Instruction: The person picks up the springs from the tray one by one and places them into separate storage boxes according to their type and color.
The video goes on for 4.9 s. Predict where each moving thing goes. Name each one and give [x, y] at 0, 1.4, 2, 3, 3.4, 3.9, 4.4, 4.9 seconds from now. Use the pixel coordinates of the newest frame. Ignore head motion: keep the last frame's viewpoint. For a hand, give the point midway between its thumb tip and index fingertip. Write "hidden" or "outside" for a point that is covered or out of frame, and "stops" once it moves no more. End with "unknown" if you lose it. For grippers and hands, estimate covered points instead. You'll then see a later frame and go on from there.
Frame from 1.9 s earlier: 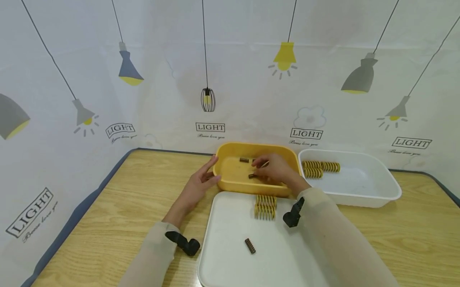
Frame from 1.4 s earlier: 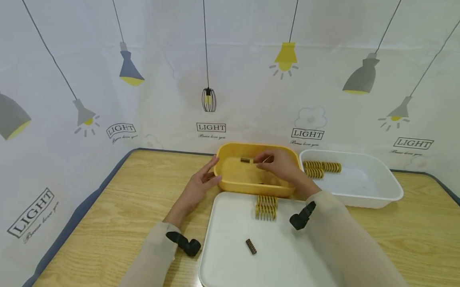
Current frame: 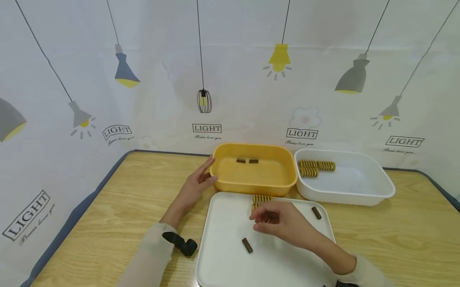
small brown spring: [247, 245] [247, 244] [246, 243] [248, 248] [249, 249] [249, 249] [253, 232] [255, 200]
right hand: [252, 219] [247, 241] [243, 241] [248, 246] [248, 247] [247, 245] [252, 230] [255, 200]

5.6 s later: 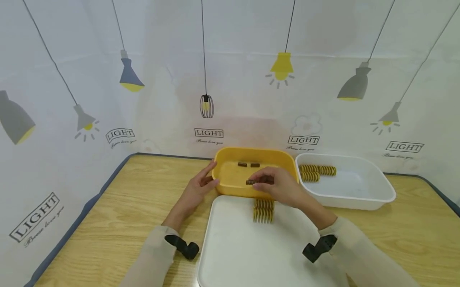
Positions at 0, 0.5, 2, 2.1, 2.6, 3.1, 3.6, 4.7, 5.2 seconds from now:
small brown spring: [252, 183] [248, 175] [248, 176] [248, 176] [248, 175] [247, 167] stops
right hand: [250, 183] [248, 176] [248, 175] [248, 175] [250, 170] [250, 166] [252, 170] [264, 211] [262, 215]

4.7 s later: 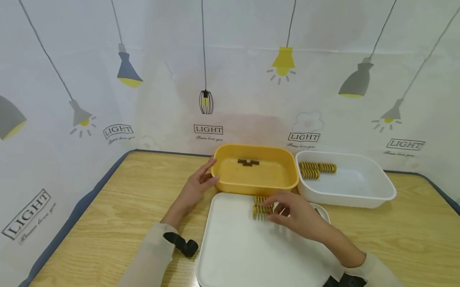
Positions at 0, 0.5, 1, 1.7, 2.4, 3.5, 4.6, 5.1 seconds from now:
large yellow spring: [262, 212] [263, 213] [263, 214] [263, 224] [263, 226] [279, 207] [315, 182] [332, 177]
right hand: [264, 209] [262, 212] [263, 212] [260, 221] [259, 223] [275, 207] [308, 182] [325, 177]

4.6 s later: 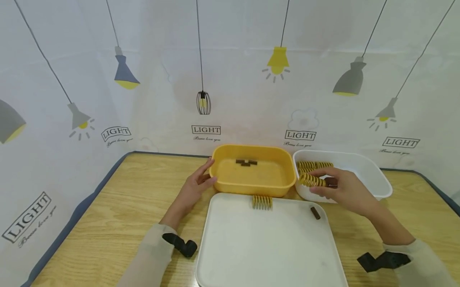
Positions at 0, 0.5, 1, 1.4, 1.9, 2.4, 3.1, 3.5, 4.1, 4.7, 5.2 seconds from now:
large yellow spring: [312, 181] [329, 175] [340, 171] [343, 170] [337, 172] [336, 172] [334, 176] stops
right hand: [305, 181] [322, 176] [331, 172] [333, 169] [330, 171] [328, 172] [327, 175] [326, 175] [336, 161] [315, 167] [298, 184]

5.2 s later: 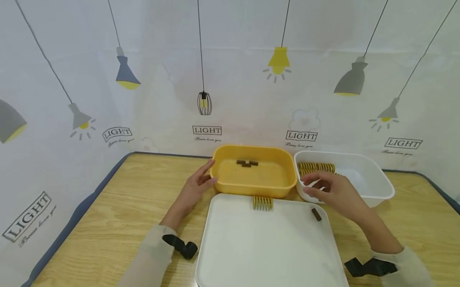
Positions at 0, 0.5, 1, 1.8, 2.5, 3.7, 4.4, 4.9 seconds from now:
small brown spring: [316, 214] [316, 214] [315, 212] [313, 216] [315, 221] [316, 221] [314, 209] [308, 202]
right hand: [299, 184] [304, 202] [310, 208] [306, 214] [309, 217] [311, 218] [311, 207] [306, 200]

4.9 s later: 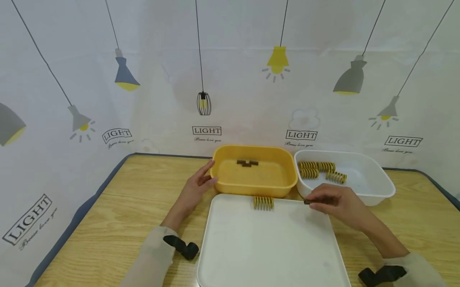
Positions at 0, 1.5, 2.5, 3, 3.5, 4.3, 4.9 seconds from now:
small brown spring: [309, 202] [278, 174] [262, 165] [255, 167] [251, 170] [249, 175] [248, 168]
right hand: [306, 199] [275, 175] [260, 165] [253, 166] [250, 171] [248, 173] [253, 166]

